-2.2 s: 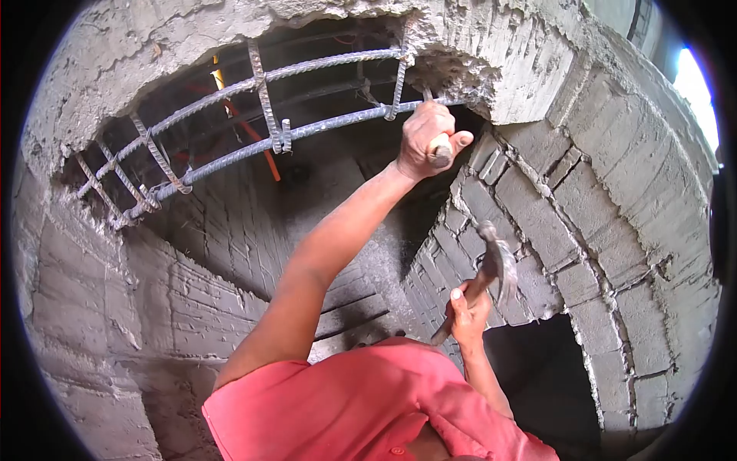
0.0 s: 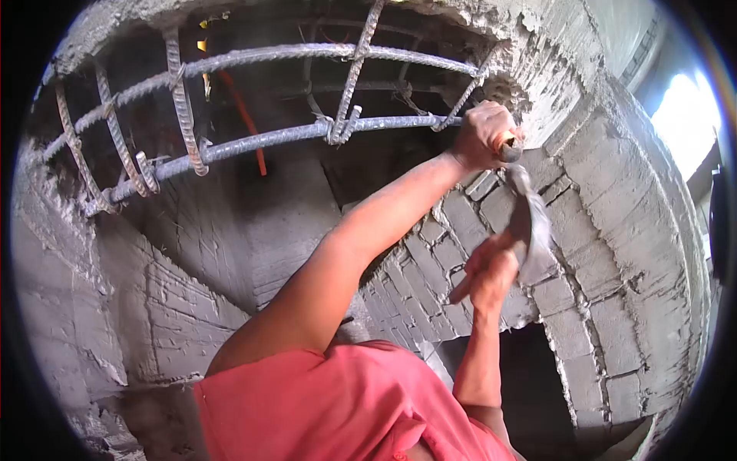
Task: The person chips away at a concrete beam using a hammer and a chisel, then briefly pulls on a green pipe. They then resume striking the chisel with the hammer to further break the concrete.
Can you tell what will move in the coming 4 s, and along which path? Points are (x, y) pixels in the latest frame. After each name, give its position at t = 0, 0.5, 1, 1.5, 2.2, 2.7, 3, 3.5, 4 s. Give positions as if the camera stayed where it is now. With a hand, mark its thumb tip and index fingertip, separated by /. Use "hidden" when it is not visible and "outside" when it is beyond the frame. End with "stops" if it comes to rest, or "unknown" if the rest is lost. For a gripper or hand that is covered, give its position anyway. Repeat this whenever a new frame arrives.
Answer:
claw hammer with wooden handle: (514, 236) (517, 229) (511, 230) (523, 230) (582, 293) (519, 241) (570, 315) (532, 269) (497, 212)
steel chisel with orange grip: (500, 135) (502, 138) (501, 138) (512, 136) (518, 139) (520, 152) (517, 154) (509, 157) (503, 145)
left hand: (523, 135)/(505, 135) (522, 129)/(505, 130) (523, 126)/(505, 127) (531, 130)/(514, 131) (532, 137)/(525, 136) (534, 145)/(523, 145) (534, 149)/(523, 150) (531, 163)/(515, 156) (519, 150)/(507, 144)
right hand: (508, 260)/(485, 257) (514, 249)/(483, 251) (506, 242)/(486, 241) (521, 233)/(494, 239) (584, 306)/(551, 279) (499, 237)/(495, 247) (575, 297)/(562, 299) (510, 249)/(506, 251) (481, 219)/(480, 234)

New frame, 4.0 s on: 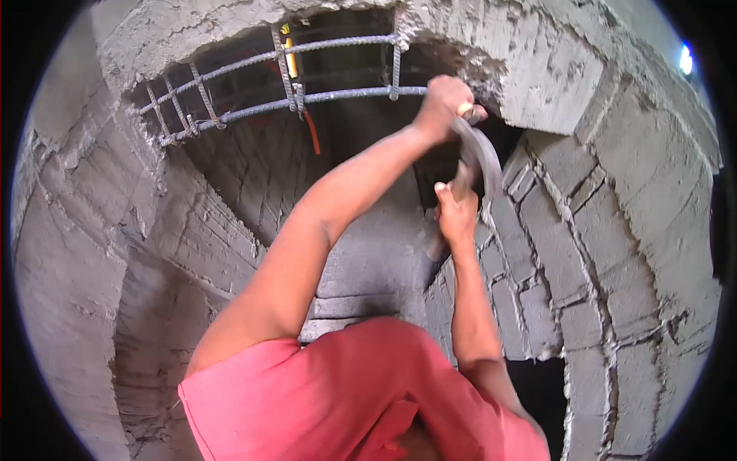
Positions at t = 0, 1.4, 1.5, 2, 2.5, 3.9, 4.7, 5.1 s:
claw hammer with wooden handle: (464, 179) (464, 185) (465, 215) (430, 242) (433, 263) (508, 296) (461, 286) (434, 296)
steel chisel with orange grip: (462, 106) (437, 106) (435, 107) (435, 105) (441, 94) (358, 311) (329, 320) hidden
left hand: (486, 110)/(466, 104) (465, 97)/(444, 99) (462, 97)/(442, 99) (461, 93)/(440, 97) (465, 89)/(446, 91) (368, 319)/(361, 318) (343, 319)/(332, 319) (335, 328)/(326, 330)
right hand: (440, 183)/(444, 201) (435, 195)/(438, 204) (418, 193)/(426, 204) (398, 197)/(412, 206) (408, 251)/(414, 262) (487, 306)/(483, 309) (426, 299)/(430, 303) (403, 306)/(409, 312)

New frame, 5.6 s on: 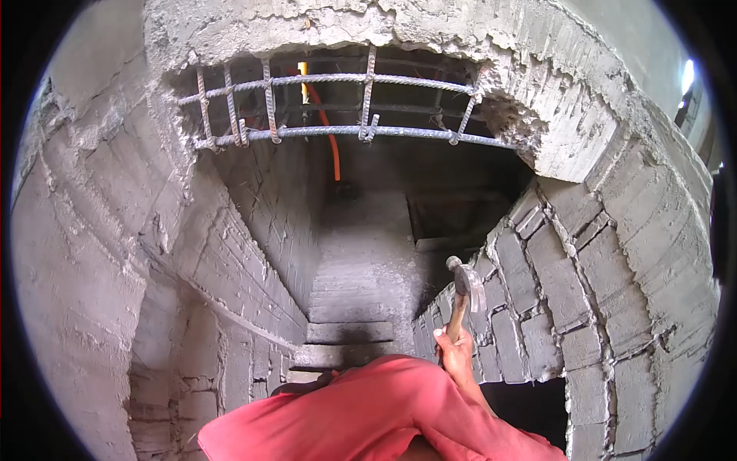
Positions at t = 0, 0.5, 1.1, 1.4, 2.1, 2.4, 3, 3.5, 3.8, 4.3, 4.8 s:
claw hammer with wooden handle: (458, 311) (466, 311) (488, 316) (492, 314) (495, 321) (497, 325) (538, 316) (540, 335) (536, 347) (555, 329) (564, 398)
steel chisel with orange grip: hidden hidden (363, 266) (364, 191) (369, 169) (378, 175) (572, 190) (559, 209) (545, 189) (540, 162) (537, 171)
left hand: (354, 363)/(342, 366) (353, 365)/(342, 370) (382, 256)/(365, 266) (447, 226)/(408, 221) (410, 183)/(392, 181) (419, 181)/(399, 183) (607, 218)/(591, 204) (591, 227)/(576, 218) (573, 220)/(562, 207) (566, 183)/(554, 165) (558, 190)/(546, 178)
right hand: (436, 329)/(442, 334) (444, 328)/(450, 331) (465, 327)/(469, 331) (468, 325)/(471, 331) (472, 328)/(475, 336) (473, 333)/(473, 339) (516, 319)/(513, 316) (532, 337)/(519, 332) (529, 349)/(515, 344) (533, 320)/(536, 312) (564, 449)/(568, 427)

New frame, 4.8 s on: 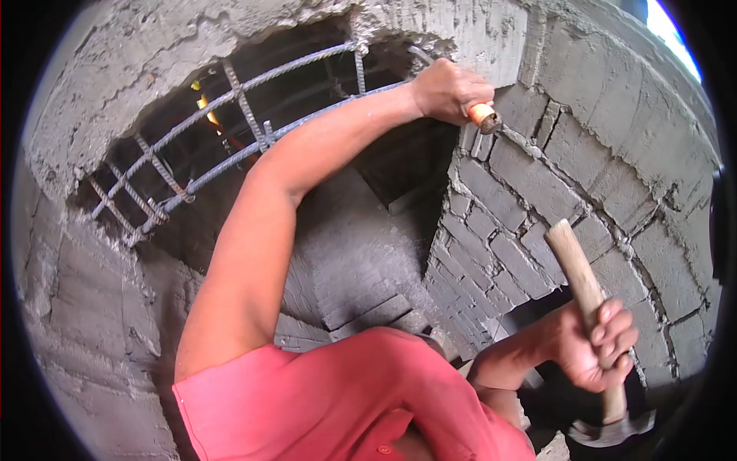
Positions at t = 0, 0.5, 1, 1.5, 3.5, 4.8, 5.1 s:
claw hammer with wooden handle: (597, 323) (597, 304) (577, 287) (557, 264) (620, 378) (472, 209) (622, 355)
left hand: (492, 102)/(474, 95) (483, 95)/(472, 86) (481, 92)/(476, 82) (479, 92)/(478, 81) (468, 97)/(467, 84) (475, 103)/(474, 91) (475, 105)/(471, 92)
right hand: (618, 374)/(613, 352) (610, 298)/(606, 290) (588, 272)/(580, 270) (525, 241)/(523, 245) (631, 385)/(614, 395) (431, 215)/(436, 216) (643, 348)/(636, 347)

